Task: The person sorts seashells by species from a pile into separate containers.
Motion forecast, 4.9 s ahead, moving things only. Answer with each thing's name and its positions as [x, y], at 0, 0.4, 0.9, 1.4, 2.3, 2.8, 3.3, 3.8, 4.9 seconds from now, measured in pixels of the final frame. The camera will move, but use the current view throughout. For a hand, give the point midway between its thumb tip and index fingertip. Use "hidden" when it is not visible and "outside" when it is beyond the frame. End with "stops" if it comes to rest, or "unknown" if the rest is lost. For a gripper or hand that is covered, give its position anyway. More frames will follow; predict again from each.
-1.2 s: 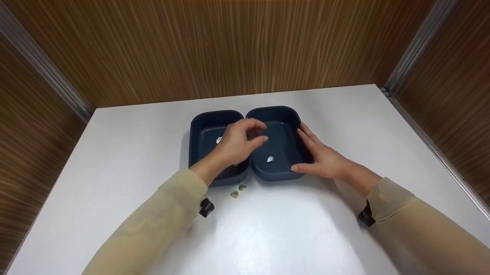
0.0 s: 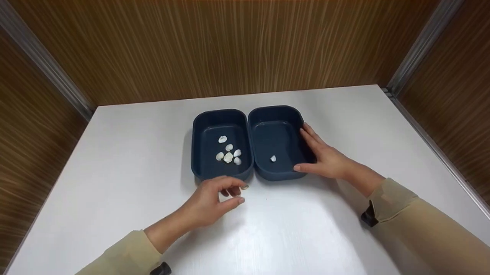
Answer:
small tan seashell: [237, 194] [237, 194] [237, 194] [237, 194] [237, 195] [236, 196] [236, 197] [237, 203] [247, 190]
left hand: [249, 192] [241, 199] [241, 196] [242, 194] [242, 194] [243, 195] [241, 198] [243, 203] [251, 190]

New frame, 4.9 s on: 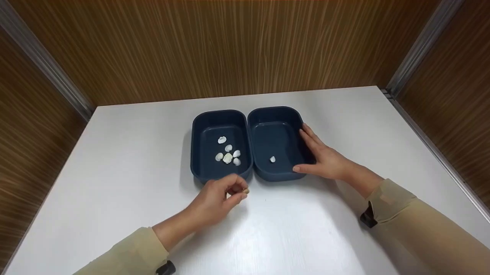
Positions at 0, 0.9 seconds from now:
small tan seashell: [246, 191] [271, 130]
left hand: [250, 191] [276, 130]

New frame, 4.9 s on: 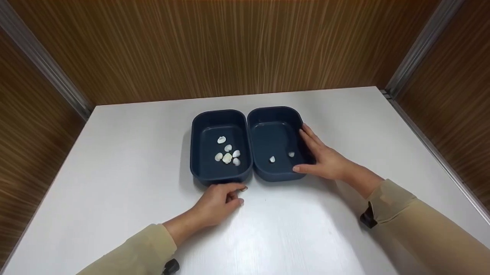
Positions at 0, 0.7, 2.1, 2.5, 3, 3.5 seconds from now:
small brown seashell: [244, 189] [244, 197] [244, 203] [249, 202] [263, 174] [276, 141]
left hand: [248, 192] [248, 195] [247, 203] [253, 202] [267, 174] [280, 141]

